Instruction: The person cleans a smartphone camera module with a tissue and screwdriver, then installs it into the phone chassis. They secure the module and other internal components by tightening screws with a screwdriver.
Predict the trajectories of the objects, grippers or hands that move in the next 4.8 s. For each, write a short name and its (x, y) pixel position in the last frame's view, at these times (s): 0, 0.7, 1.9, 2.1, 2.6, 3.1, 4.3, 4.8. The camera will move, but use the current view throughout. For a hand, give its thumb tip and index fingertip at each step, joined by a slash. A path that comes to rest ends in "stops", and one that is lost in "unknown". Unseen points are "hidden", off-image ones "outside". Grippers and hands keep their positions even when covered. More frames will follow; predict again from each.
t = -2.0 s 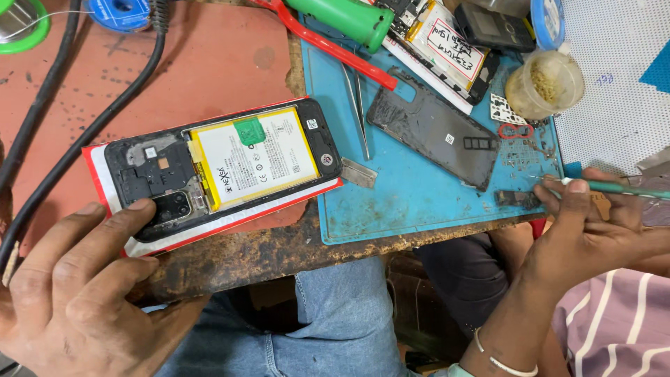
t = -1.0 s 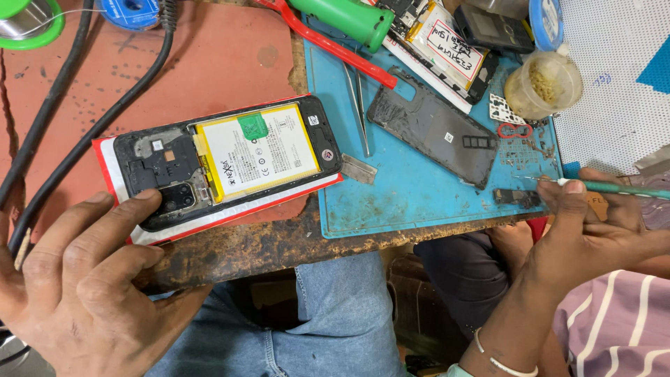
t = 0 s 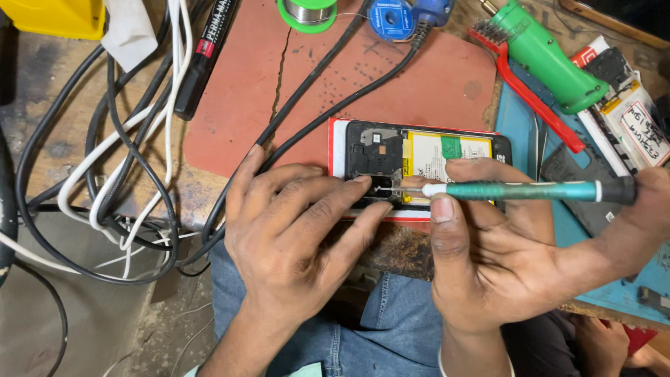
teal precision screwdriver: (518, 191) (518, 195) (522, 203) (520, 199) (521, 199) (522, 199) (429, 136) (422, 133)
left hand: (381, 211)/(362, 181) (372, 207)/(365, 188) (368, 209)/(360, 190) (369, 215)/(362, 194) (370, 216)/(360, 196) (368, 219)/(363, 197) (358, 232)/(352, 212) (357, 235)/(339, 225)
right hand: (449, 207)/(622, 194) (449, 209)/(451, 196) (454, 211)/(527, 181) (455, 208)/(589, 175) (458, 211)/(609, 195) (459, 206)/(609, 193) (390, 174)/(500, 119) (388, 163)/(502, 78)

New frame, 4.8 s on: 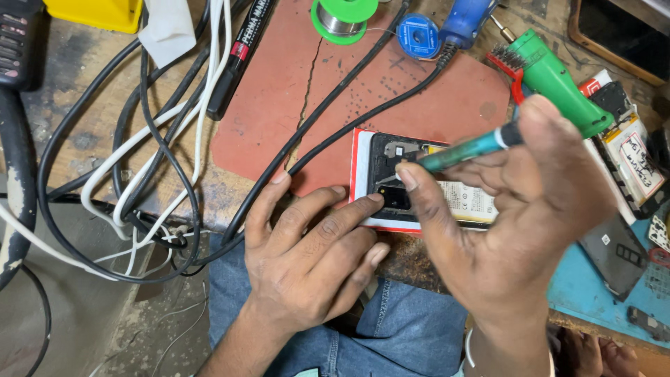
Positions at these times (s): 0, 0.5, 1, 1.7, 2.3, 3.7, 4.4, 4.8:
teal precision screwdriver: (461, 153) (449, 146) (476, 143) (513, 254) (502, 201) (468, 194) stops
left hand: (382, 245)/(366, 235) (367, 246)/(365, 225) (374, 253)/(349, 239) (372, 256)/(362, 235) (392, 251)/(349, 202) (383, 245)/(351, 212) stops
right hand: (419, 179)/(548, 110) (411, 182)/(530, 105) (442, 191)/(517, 140) (431, 270)/(434, 227) (459, 212)/(649, 181) (429, 204)/(567, 181) stops

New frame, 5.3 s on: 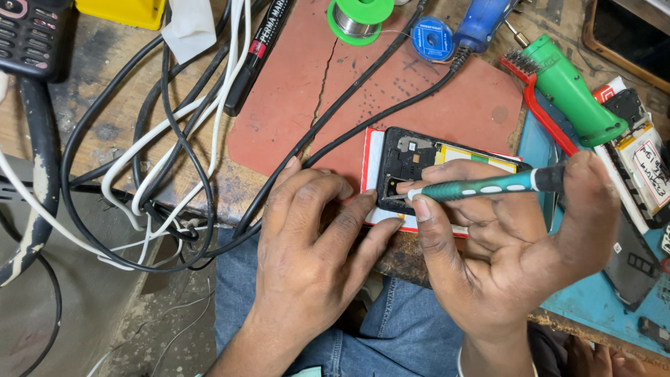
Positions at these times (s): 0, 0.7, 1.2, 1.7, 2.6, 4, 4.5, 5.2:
teal precision screwdriver: (479, 187) (462, 180) (451, 181) (439, 175) (620, 203) outside (652, 134) (566, 211)
left hand: (391, 231)/(370, 198) (381, 222)/(369, 191) (379, 220)/(365, 191) (379, 224)/(365, 195) (389, 221)/(382, 188) (385, 220)/(373, 185) (383, 221)/(371, 183) (405, 239)/(385, 198)
right hand: (434, 199)/(577, 172) (419, 198)/(546, 131) (419, 206)/(538, 148) (411, 205)/(516, 135) (548, 213)/outside outside (638, 128)/outside (582, 214)/outside

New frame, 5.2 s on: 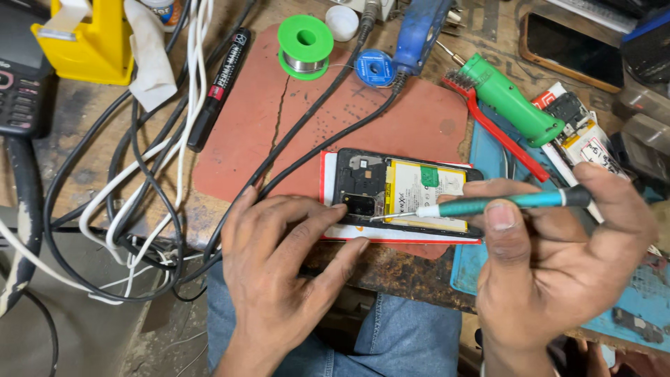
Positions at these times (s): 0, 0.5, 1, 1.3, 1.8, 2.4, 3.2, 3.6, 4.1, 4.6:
teal precision screwdriver: (492, 204) (449, 211) (453, 216) (439, 202) (477, 124) (447, 129) (437, 112) (435, 108) (607, 86) (622, 86)
left hand: (358, 245)/(334, 210) (345, 239)/(335, 221) (344, 242)/(340, 227) (346, 241)/(340, 226) (385, 249)/(346, 192) (385, 252)/(345, 189) (383, 252)/(346, 191) (385, 252)/(347, 190) (381, 249)/(344, 187) (381, 246)/(345, 187)
right hand: (504, 205)/(577, 183) (465, 210)/(530, 194) (455, 221)/(530, 200) (410, 231)/(518, 182) (450, 156)/(546, 124) (418, 158)/(500, 119) (413, 126)/(486, 74) (414, 134)/(488, 55) (558, 101)/(635, 75) (590, 118)/outside

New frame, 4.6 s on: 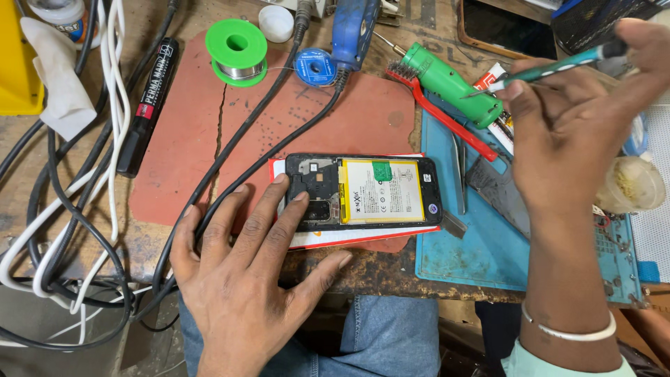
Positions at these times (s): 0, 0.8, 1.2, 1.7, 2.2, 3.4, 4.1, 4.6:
teal precision screwdriver: (550, 69) (585, 73) (509, 80) (488, 82) (514, 86) (576, 57) (505, 57) (588, 46)
green cordless rotary tool: (450, 85) (450, 85) (455, 81) (425, 85) (412, 91) (412, 91) (450, 47) (444, 50)
red-handled wire brush: (442, 117) (442, 117) (442, 117) (465, 135) (442, 104) (445, 129) stops
open phone with handwritten label: (501, 147) (501, 147) (500, 129) (500, 114) (500, 104) (525, 131) stops
right hand: (527, 102)/(607, 61) (577, 93)/(644, 12) (466, 113)/(503, 42) (460, 82)/(463, 67) (515, 64)/(492, 60) (560, 72)/(593, 47) (474, 79)/(498, 42) (558, 55)/(588, 47)

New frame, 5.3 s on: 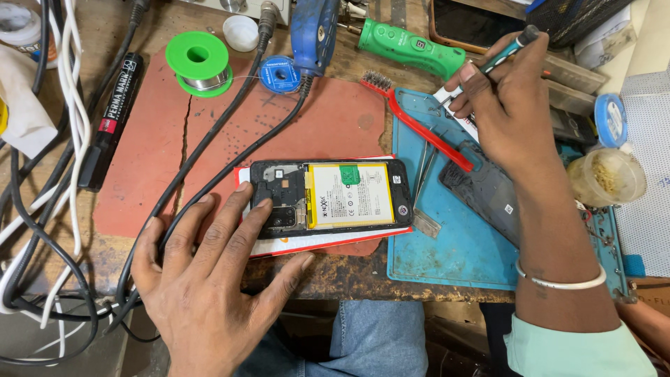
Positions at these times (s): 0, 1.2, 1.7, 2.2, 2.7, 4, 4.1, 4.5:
teal precision screwdriver: (489, 65) (360, 185) (361, 188) (359, 194) (387, 169) (309, 150) (302, 144) (293, 150)
left hand: (303, 254)/(262, 208) (286, 252)/(255, 220) (274, 244)/(265, 230) (272, 247)/(265, 225) (272, 246)/(264, 226) (268, 245)/(248, 242) (269, 245)/(249, 245) (271, 250)/(254, 246)
right hand: (468, 62)/(496, 62) (351, 182)/(363, 172) (353, 189)/(364, 178) (343, 196)/(362, 183) (368, 163)/(395, 153) (283, 172)/(338, 101) (284, 175)/(318, 107) (274, 183)/(304, 97)

